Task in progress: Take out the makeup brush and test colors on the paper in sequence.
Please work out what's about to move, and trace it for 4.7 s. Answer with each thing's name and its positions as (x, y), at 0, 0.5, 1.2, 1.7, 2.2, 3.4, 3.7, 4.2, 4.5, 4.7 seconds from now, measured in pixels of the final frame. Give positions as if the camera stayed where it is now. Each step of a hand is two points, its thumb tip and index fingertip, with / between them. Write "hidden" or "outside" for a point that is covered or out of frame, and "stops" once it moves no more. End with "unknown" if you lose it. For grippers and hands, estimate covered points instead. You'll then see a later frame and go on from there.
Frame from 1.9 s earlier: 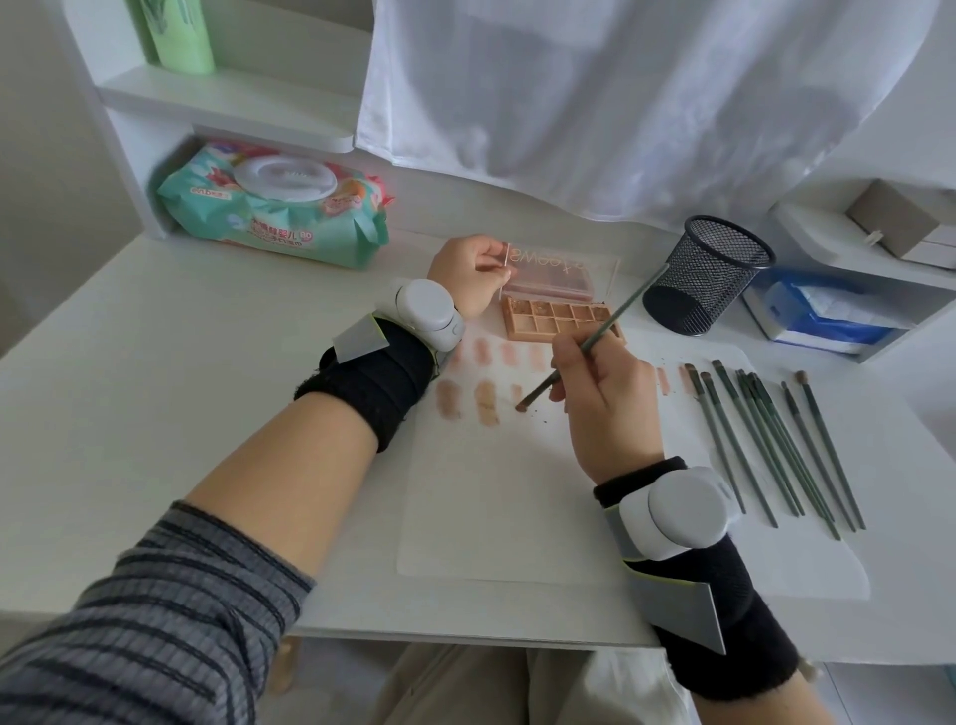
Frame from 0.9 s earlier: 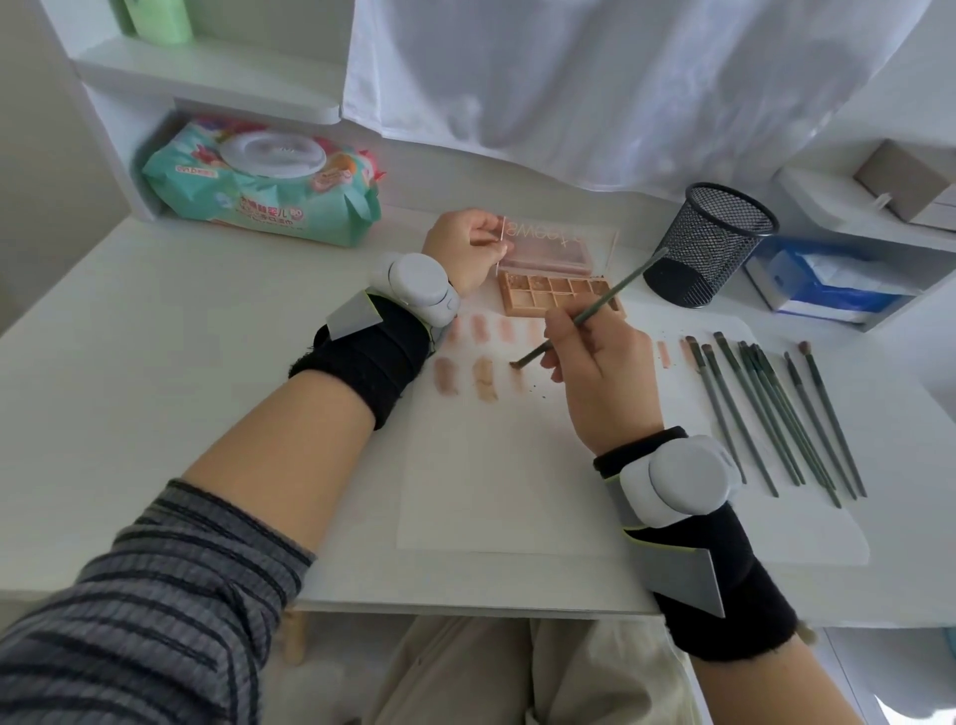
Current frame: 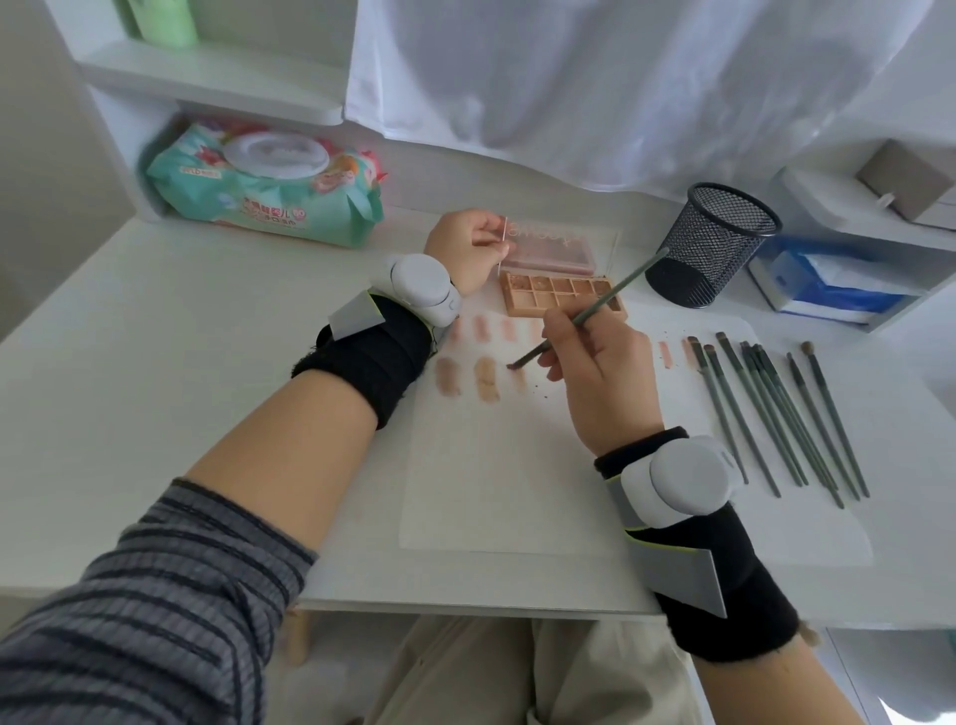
green makeup brush: (589, 311) (608, 305) (642, 271) (605, 316) (597, 316) stops
right hand: (551, 305)/(542, 331) (571, 294)/(561, 327) (614, 257)/(606, 276) (565, 311)/(554, 328) (562, 312)/(553, 343) (557, 313)/(549, 351) (561, 317)/(552, 351) (560, 314)/(554, 349) (567, 316)/(558, 345) (564, 317)/(553, 353)

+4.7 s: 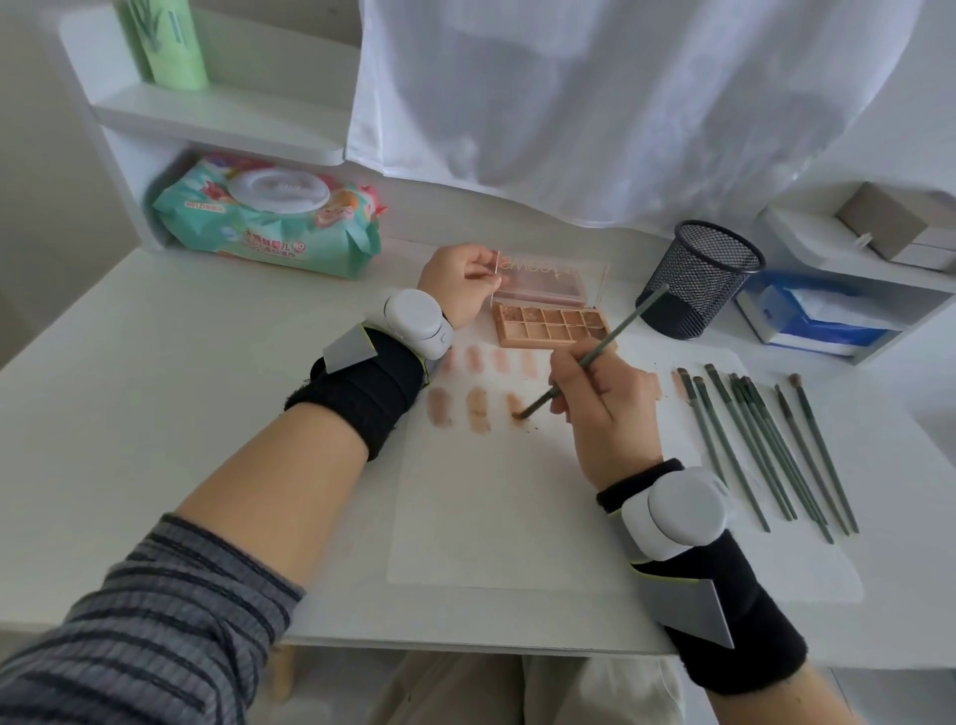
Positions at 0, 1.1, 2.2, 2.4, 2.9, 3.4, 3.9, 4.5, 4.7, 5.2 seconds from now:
green makeup brush: (593, 353) (757, 375) (607, 310) (613, 307) (619, 308) (666, 360) (645, 390) (639, 385) (649, 388) (641, 388)
right hand: (560, 350)/(549, 385) (716, 361)/(700, 350) (583, 298)/(573, 313) (589, 293)/(579, 311) (596, 294)/(583, 316) (628, 346)/(615, 363) (616, 385)/(601, 413) stops

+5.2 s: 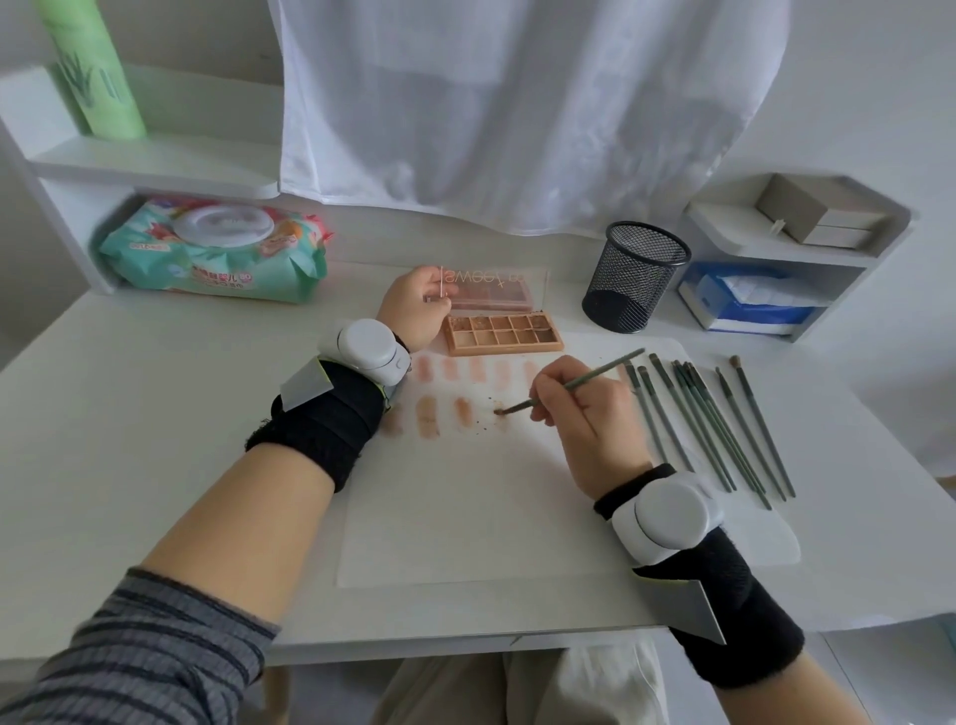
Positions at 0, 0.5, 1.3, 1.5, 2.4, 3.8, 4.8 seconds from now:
green makeup brush: (571, 383) (574, 379) (543, 303) (523, 314) (597, 362) (563, 375) (658, 339)
right hand: (544, 377)/(533, 405) (548, 373)/(533, 401) (508, 295)/(506, 306) (489, 303)/(487, 317) (565, 357)/(557, 381) (527, 370)/(523, 399) (609, 327)/(607, 332)

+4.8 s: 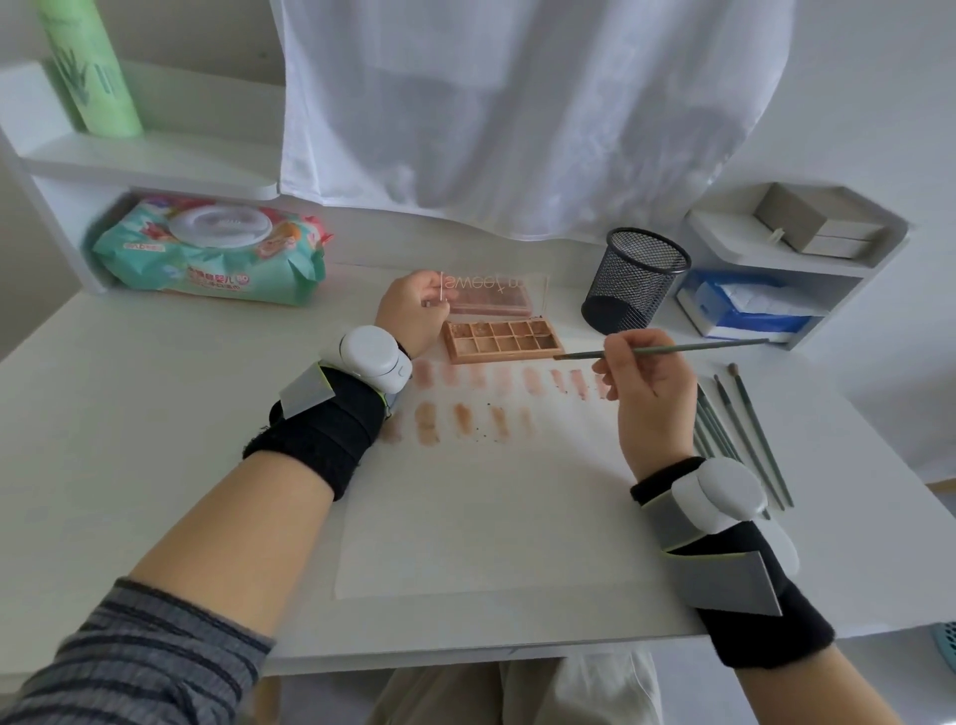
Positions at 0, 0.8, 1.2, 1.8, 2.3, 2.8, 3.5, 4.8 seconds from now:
green makeup brush: (660, 348) (617, 309) (609, 314) (620, 315) (669, 358) (633, 331) (649, 338) (633, 381)
left hand: (437, 306)/(451, 285) (445, 308)/(454, 293) (445, 306)/(454, 291) (443, 305)/(452, 286) (443, 303)/(446, 282) (436, 306)/(439, 284) (430, 305)/(435, 287) (432, 300)/(432, 280)
right hand: (611, 336)/(610, 341) (595, 295)/(591, 303) (585, 299)/(581, 314) (601, 295)/(595, 314) (644, 332)/(635, 353) (613, 311)/(605, 328) (628, 317)/(618, 337) (605, 366)/(593, 393)

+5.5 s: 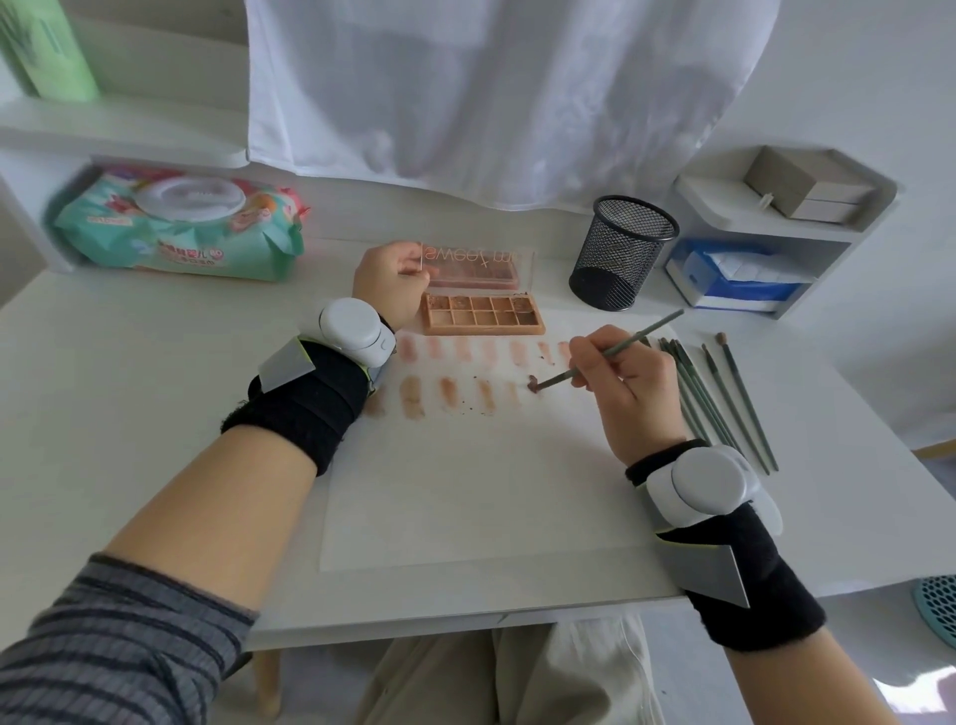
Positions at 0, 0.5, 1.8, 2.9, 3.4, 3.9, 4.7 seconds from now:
green makeup brush: (608, 351) (602, 356) (600, 369) (608, 380) (628, 373) (579, 271) (568, 281)
left hand: (416, 276)/(416, 256) (419, 273)/(418, 252) (417, 275)/(417, 256) (418, 274)/(417, 253) (418, 277)/(419, 259) (438, 273)/(438, 266) (428, 275)/(436, 253)
right hand: (579, 336)/(568, 367) (575, 339)/(567, 372) (573, 347)/(567, 374) (583, 363)/(570, 381) (600, 357)/(583, 389) (560, 258)/(548, 270) (548, 267)/(537, 287)

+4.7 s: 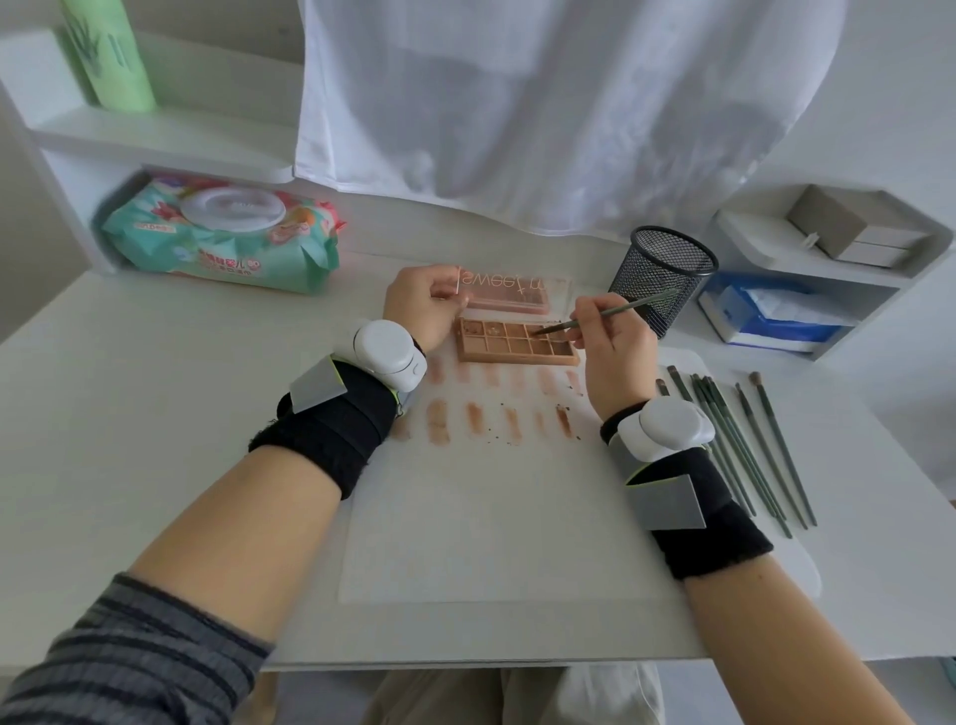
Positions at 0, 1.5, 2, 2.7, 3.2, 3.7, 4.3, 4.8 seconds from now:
green makeup brush: (605, 312) (684, 383) (678, 380) (755, 389) hidden hidden hidden hidden
green makeup brush: (724, 465) (724, 465) (724, 465) (724, 465) (724, 465) (723, 424) (584, 284) (563, 282)
right hand: (585, 297)/(572, 316) (664, 364)/(648, 397) (656, 363)/(640, 389) (720, 378)/(707, 366) (705, 415)/(680, 399) (674, 380)/(688, 409) (576, 283)/(559, 295) (548, 287)/(548, 312)

